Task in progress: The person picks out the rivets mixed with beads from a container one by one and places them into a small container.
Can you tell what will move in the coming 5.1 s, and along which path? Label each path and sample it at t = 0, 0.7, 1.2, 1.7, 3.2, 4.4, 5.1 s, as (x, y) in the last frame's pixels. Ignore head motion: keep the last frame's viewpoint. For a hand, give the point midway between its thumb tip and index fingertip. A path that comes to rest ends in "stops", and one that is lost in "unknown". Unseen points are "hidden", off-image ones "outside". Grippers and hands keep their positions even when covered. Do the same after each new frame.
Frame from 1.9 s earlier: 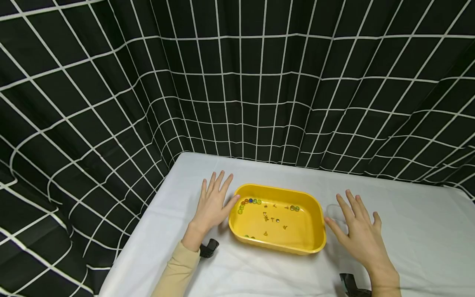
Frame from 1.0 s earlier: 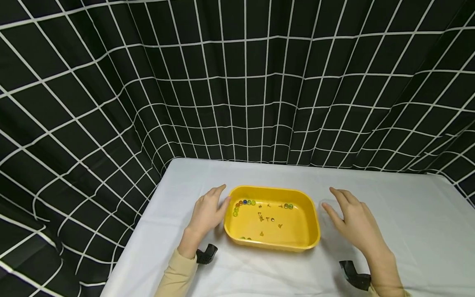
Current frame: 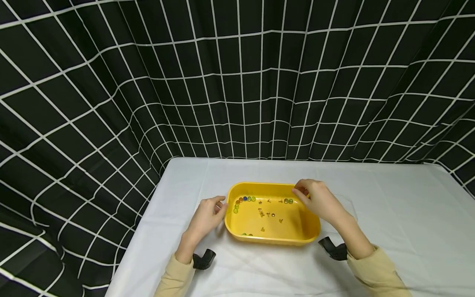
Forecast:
right hand: (298, 192) (292, 197) (291, 202) (290, 208) (286, 220) stops

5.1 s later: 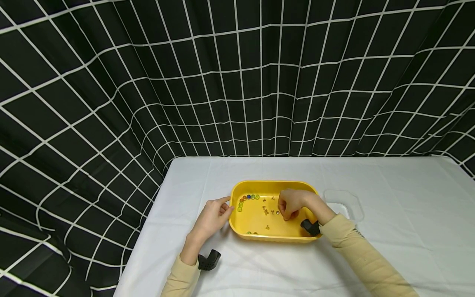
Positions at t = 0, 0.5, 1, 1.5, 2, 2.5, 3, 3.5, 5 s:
right hand: (291, 219) (293, 217) (296, 214) (299, 212) (300, 210) (302, 208) (304, 207) (305, 207) (317, 202)

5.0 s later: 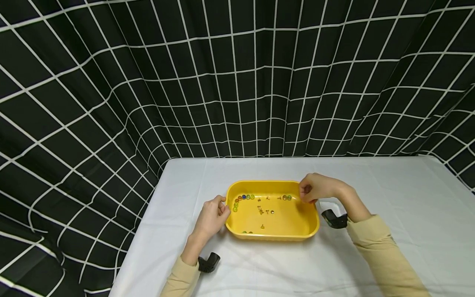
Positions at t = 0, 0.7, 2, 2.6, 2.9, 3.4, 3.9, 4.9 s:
right hand: (310, 201) (316, 201) (330, 201) stops

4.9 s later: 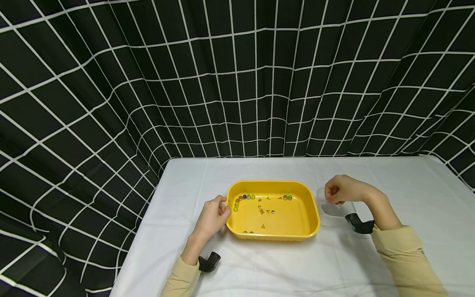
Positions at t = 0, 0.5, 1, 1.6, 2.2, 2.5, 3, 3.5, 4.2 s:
right hand: (335, 201) (330, 200) (324, 199) (314, 197) (306, 198) (303, 198) (297, 199) (294, 200) (288, 204)

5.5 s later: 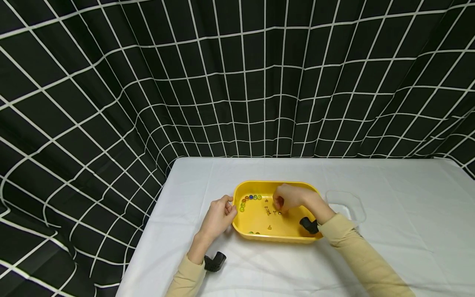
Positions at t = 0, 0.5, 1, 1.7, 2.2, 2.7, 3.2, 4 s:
right hand: (287, 210) (286, 212) (286, 213) (286, 213) (288, 212) (290, 210) (294, 207) (301, 204)

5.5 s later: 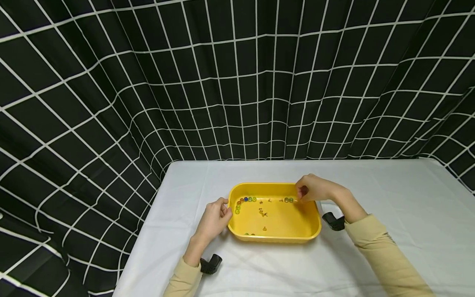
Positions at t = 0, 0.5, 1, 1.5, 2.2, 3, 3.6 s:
right hand: (307, 200) (313, 198) (317, 199) (321, 200) (327, 200) (332, 202) (333, 203)

